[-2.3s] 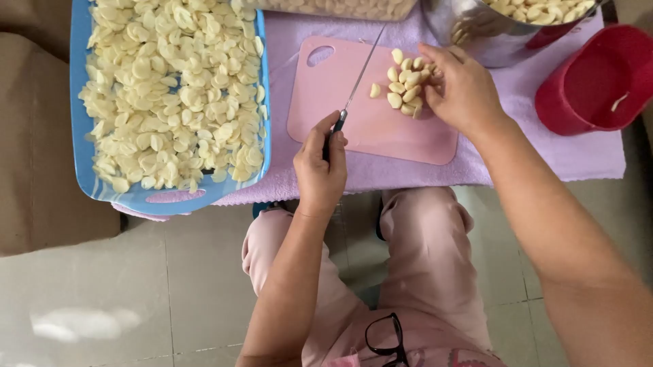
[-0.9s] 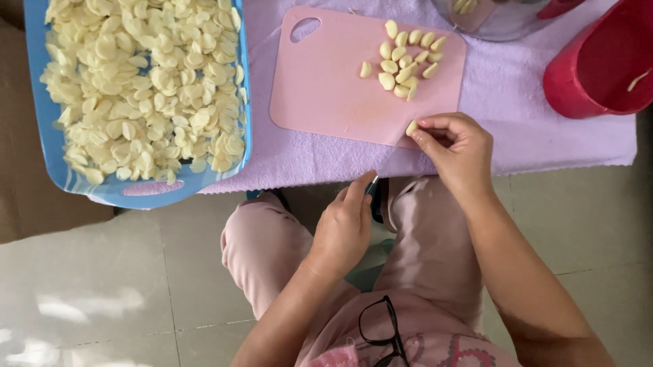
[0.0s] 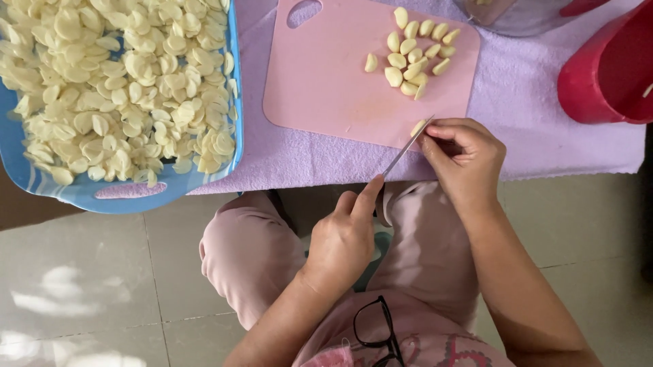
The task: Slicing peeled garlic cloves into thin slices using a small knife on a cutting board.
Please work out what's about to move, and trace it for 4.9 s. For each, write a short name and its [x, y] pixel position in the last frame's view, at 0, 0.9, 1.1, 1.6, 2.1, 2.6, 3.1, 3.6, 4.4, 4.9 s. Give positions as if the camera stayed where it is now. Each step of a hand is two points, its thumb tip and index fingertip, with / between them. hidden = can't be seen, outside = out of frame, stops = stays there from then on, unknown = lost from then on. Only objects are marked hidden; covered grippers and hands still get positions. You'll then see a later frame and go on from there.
left hand: [364, 210]/[377, 181] [359, 213]/[380, 176] [364, 205]/[384, 169] [361, 207]/[381, 174] [370, 195]/[378, 173] [364, 204]/[378, 178] [367, 203]/[377, 179] [372, 192]/[383, 168] [371, 198]/[382, 175] [372, 200]/[382, 175]

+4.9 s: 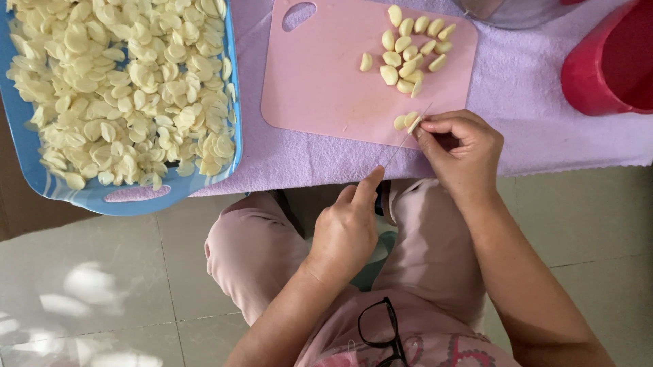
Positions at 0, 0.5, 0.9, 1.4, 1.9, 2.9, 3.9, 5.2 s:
left hand: [370, 197]/[379, 172] [377, 185]/[386, 161] [375, 185]/[386, 158] [364, 192]/[381, 161] [368, 198]/[378, 173] [366, 203]/[376, 178] [370, 197]/[380, 172] [373, 189]/[381, 165]

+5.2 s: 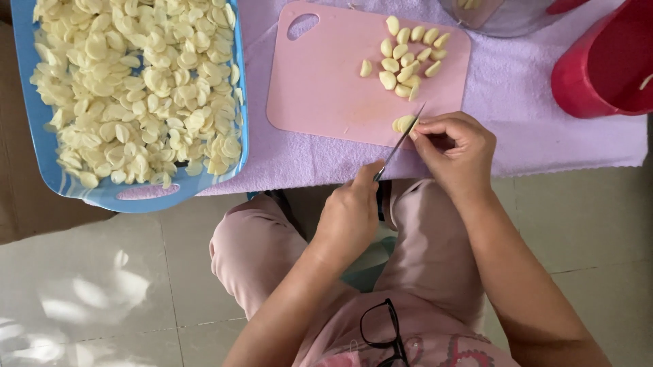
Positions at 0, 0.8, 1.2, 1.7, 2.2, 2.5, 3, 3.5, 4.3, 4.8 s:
left hand: [373, 188]/[381, 166] [356, 196]/[372, 169] [364, 203]/[374, 175] [359, 214]/[378, 179] [362, 208]/[380, 172] [369, 198]/[387, 164] [374, 191]/[390, 158] [369, 187]/[378, 163] [359, 217]/[379, 179] [363, 212]/[381, 175]

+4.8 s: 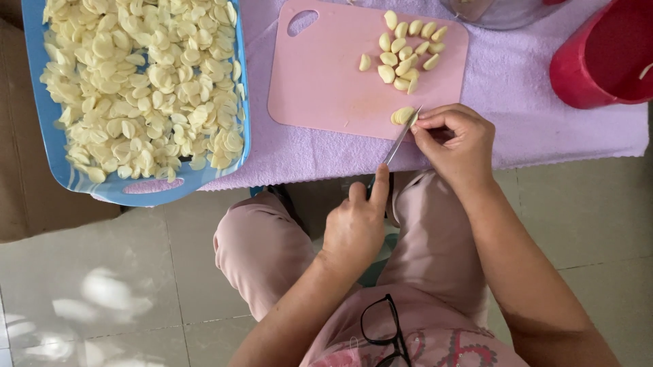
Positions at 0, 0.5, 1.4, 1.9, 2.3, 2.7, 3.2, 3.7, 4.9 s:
small knife with dark handle: [392, 152] [392, 158] [399, 146] [402, 139] [393, 146] [393, 155] [396, 150] [403, 138] [390, 149]
left hand: [364, 205]/[381, 167] [357, 210]/[380, 172] [365, 194]/[388, 160] [376, 188]/[391, 150] [375, 179]/[383, 159] [358, 206]/[380, 169] [360, 199]/[384, 164] [370, 183]/[393, 147] [362, 190]/[377, 163]

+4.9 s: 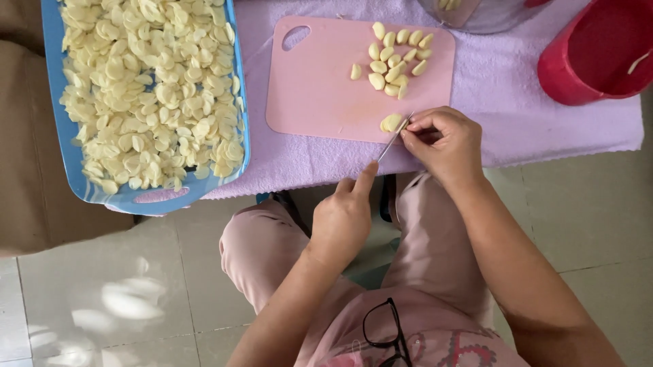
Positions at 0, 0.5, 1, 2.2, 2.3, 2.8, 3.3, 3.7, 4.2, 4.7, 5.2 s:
small knife with dark handle: [384, 152] [385, 155] [357, 149] [384, 151] [385, 149] [383, 150] [387, 155] [388, 155] [389, 150] [390, 145] [386, 145]
peeled garlic clove: [394, 123] [395, 123] [361, 118] stops
peeled garlic clove: [419, 68] [419, 68] [419, 68] [404, 125] stops
left hand: [359, 193]/[372, 166] [366, 187]/[375, 168] [338, 182]/[347, 163] [369, 186]/[375, 163] [368, 187]/[375, 163] [364, 187]/[373, 164] [358, 196]/[375, 170] [356, 198]/[375, 169] [357, 193]/[378, 164] [361, 188]/[379, 160] [369, 180]/[377, 158]
right hand: [401, 133]/[411, 127] [414, 126]/[420, 118] unknown

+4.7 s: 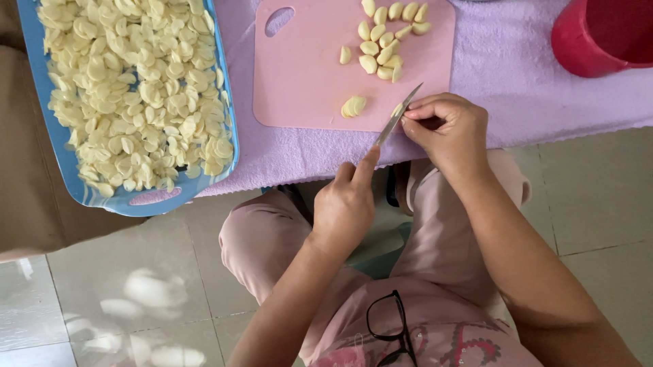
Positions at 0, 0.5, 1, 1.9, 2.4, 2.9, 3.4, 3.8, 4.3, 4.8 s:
left hand: [356, 180]/[373, 151] [364, 171]/[372, 148] [364, 176]/[372, 153] [370, 176]/[376, 151] [375, 165]/[382, 142] [365, 174]/[371, 149] [367, 181]/[375, 156] [370, 174]/[377, 150] [372, 167]/[379, 145] [366, 177]/[373, 154]

